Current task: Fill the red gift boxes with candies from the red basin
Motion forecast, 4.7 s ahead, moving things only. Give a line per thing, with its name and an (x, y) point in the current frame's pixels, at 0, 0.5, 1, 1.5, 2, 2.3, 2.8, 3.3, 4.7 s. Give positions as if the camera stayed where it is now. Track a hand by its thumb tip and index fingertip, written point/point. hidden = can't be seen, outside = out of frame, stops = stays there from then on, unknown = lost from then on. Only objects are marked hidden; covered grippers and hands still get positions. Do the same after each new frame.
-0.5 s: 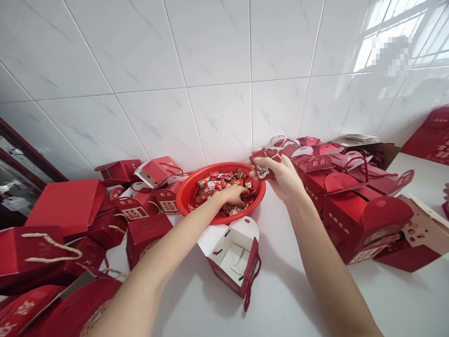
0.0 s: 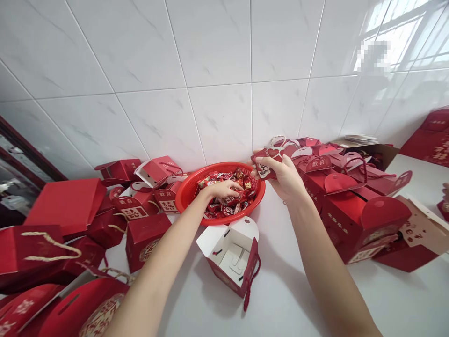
small red gift box with cord handle: (234, 260) (234, 260) (234, 260) (234, 260) (234, 260) (234, 260) (234, 260) (234, 260) (234, 272)
bunch of red patterned candy packets: (265, 165) (265, 165) (264, 163) (246, 177) (239, 186) (243, 188) (249, 194) (241, 209) (235, 274)
small red wrapped candy: hidden hidden (227, 173) (218, 181) (217, 192) (219, 195) (223, 213) (213, 225) hidden
left hand: (240, 196)/(245, 194) (239, 193)/(244, 184) (239, 173)/(239, 170) (226, 183)/(221, 179) (226, 196)/(223, 185) (222, 195)/(225, 184) (225, 210)/(233, 206) (221, 235)/(228, 227) (215, 305)/(217, 273)
right hand: (256, 158)/(255, 153) (256, 157)/(256, 153) (252, 158)/(252, 157) (231, 185)/(229, 183) (226, 198)/(228, 194) (230, 198)/(230, 196) (239, 202)/(239, 204) (229, 218)/(228, 219) (255, 264)/(245, 233)

